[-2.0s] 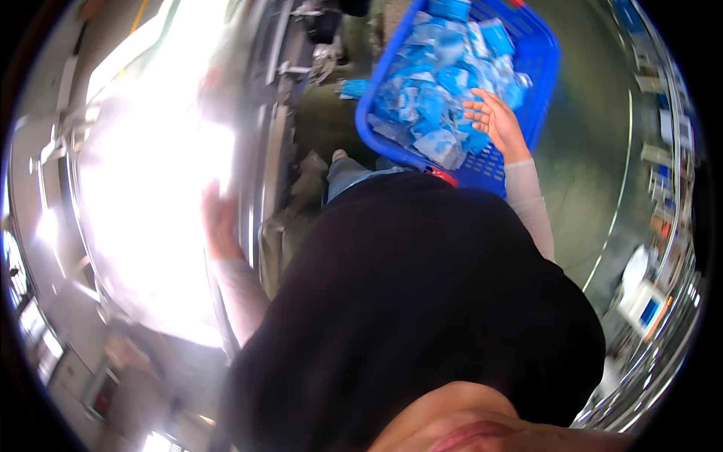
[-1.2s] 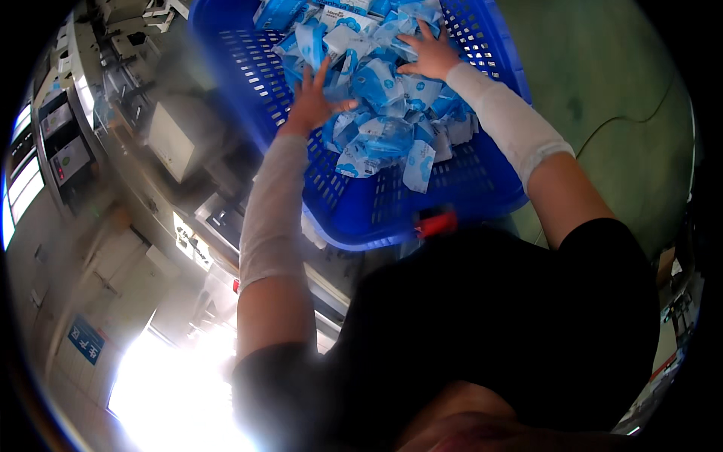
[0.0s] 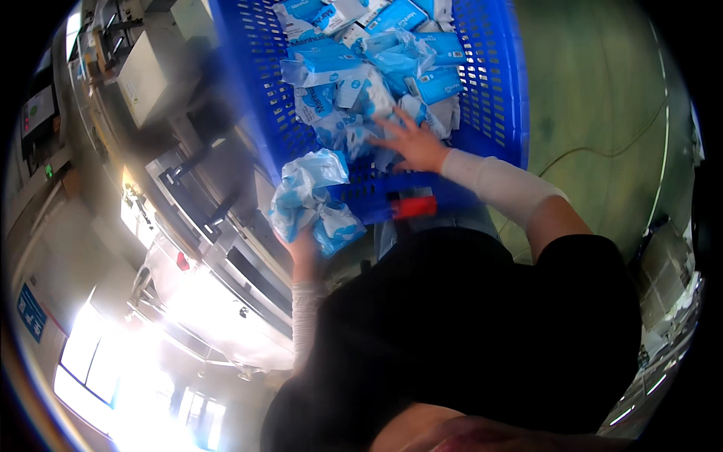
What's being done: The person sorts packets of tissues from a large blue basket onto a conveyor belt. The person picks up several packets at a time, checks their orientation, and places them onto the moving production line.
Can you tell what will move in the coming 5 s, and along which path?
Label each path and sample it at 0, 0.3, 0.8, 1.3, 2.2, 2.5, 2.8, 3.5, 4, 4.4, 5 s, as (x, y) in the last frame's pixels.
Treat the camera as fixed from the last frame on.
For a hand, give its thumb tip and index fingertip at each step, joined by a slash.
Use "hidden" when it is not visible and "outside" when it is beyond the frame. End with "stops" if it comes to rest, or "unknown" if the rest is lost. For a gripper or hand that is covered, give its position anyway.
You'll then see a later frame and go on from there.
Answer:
bunch of crumpled blue and white wrappers: (313, 201) (315, 205) (317, 202) (313, 198) (323, 254) (328, 253) (351, 246) (366, 297) (374, 298) (366, 281) (347, 308)
bunch of empty blue plastic wrappers: (378, 70) (338, 110) (327, 91) (338, 105) (323, 113) (333, 161) (351, 210) (352, 287) (369, 277) (351, 261) (348, 303)
left hand: (313, 206)/(295, 191) (322, 212)/(300, 198) (322, 207)/(300, 196) (315, 204)/(300, 195) (333, 259)/(325, 250) (334, 255)/(325, 248) (341, 267)/(330, 260) (357, 302)/(354, 296) (365, 307)/(363, 301) (367, 289)/(364, 281) (351, 322)/(338, 333)
right hand: (397, 151)/(386, 133) (373, 112)/(340, 92) (316, 110)/(304, 94) (373, 135)/(347, 136) (343, 102)/(317, 85) (338, 171)/(324, 151) (366, 241)/(347, 230) (342, 301)/(336, 297) (358, 288)/(357, 280) (337, 255)/(338, 263) (369, 307)/(355, 293)

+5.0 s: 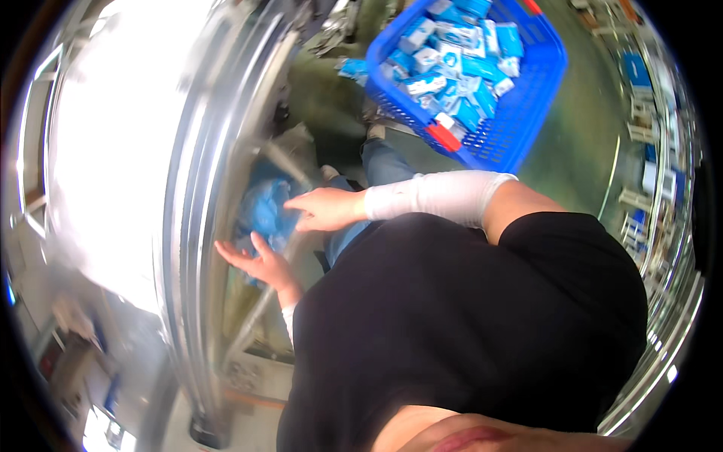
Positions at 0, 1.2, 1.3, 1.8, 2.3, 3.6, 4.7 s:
pack of white tissues: hidden (433, 74) (463, 78) (483, 66) (454, 83) (523, 121) (203, 116)
left hand: (253, 233)/(218, 240) (446, 84)/(443, 50) (464, 72)/(445, 39) (466, 34)/(457, 40) (459, 80)/(452, 55) (486, 61)/(493, 61) (187, 124)/(194, 125)
right hand: (301, 222)/(290, 201) (445, 92)/(446, 75) (473, 93)/(468, 75) (530, 74)/(534, 69) (487, 76)/(485, 75) (546, 132)/(559, 120) (481, 90)/(479, 98)

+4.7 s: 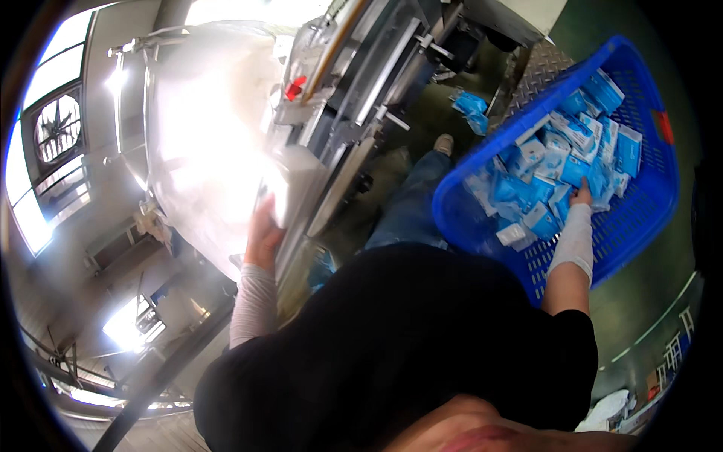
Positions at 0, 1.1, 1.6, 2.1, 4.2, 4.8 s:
pack of white tissues: (578, 173) (502, 201) (506, 174) (494, 204) (432, 92) hidden
left hand: (276, 195)/(284, 189) (543, 226)/(543, 220) (555, 260)/(552, 249) (519, 302)/(536, 268) (422, 236)/(441, 180) (292, 161)/(268, 134)
right hand: (583, 174)/(579, 181) (588, 302)/(585, 295) (597, 311)/(589, 299) (565, 288)/(569, 278) (561, 295)/(577, 309) (528, 158)/(527, 143)

